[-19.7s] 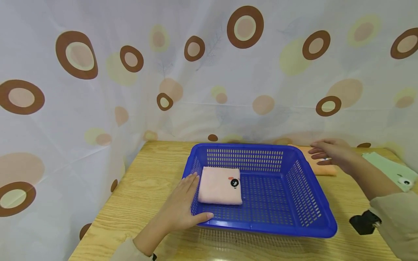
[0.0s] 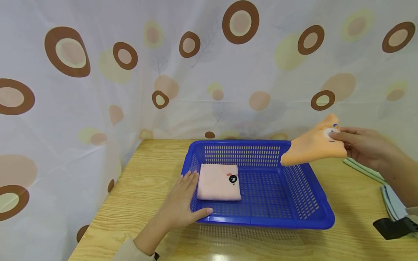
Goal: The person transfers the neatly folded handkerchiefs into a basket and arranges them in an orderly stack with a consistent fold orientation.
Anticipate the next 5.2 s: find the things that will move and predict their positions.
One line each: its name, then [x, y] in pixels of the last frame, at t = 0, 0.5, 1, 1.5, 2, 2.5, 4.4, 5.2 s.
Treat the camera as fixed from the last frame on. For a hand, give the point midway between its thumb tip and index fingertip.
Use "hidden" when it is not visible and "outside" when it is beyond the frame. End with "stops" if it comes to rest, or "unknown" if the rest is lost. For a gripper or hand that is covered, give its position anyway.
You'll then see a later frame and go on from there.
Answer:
folded orange handkerchief: hidden [302, 151] [291, 159] [278, 171] [270, 178] [261, 184] [269, 199] [269, 199]

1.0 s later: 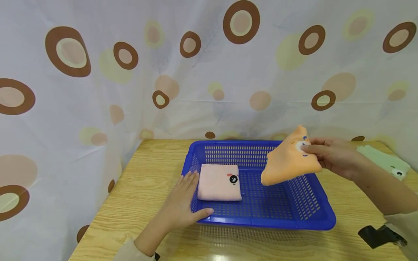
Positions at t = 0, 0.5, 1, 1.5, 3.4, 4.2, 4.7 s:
folded orange handkerchief: [291, 159] [279, 171] [271, 178] [262, 184] [270, 200] stops
right hand: [303, 147] [286, 156] [278, 161] [268, 168] [286, 185] [289, 171] [299, 163]

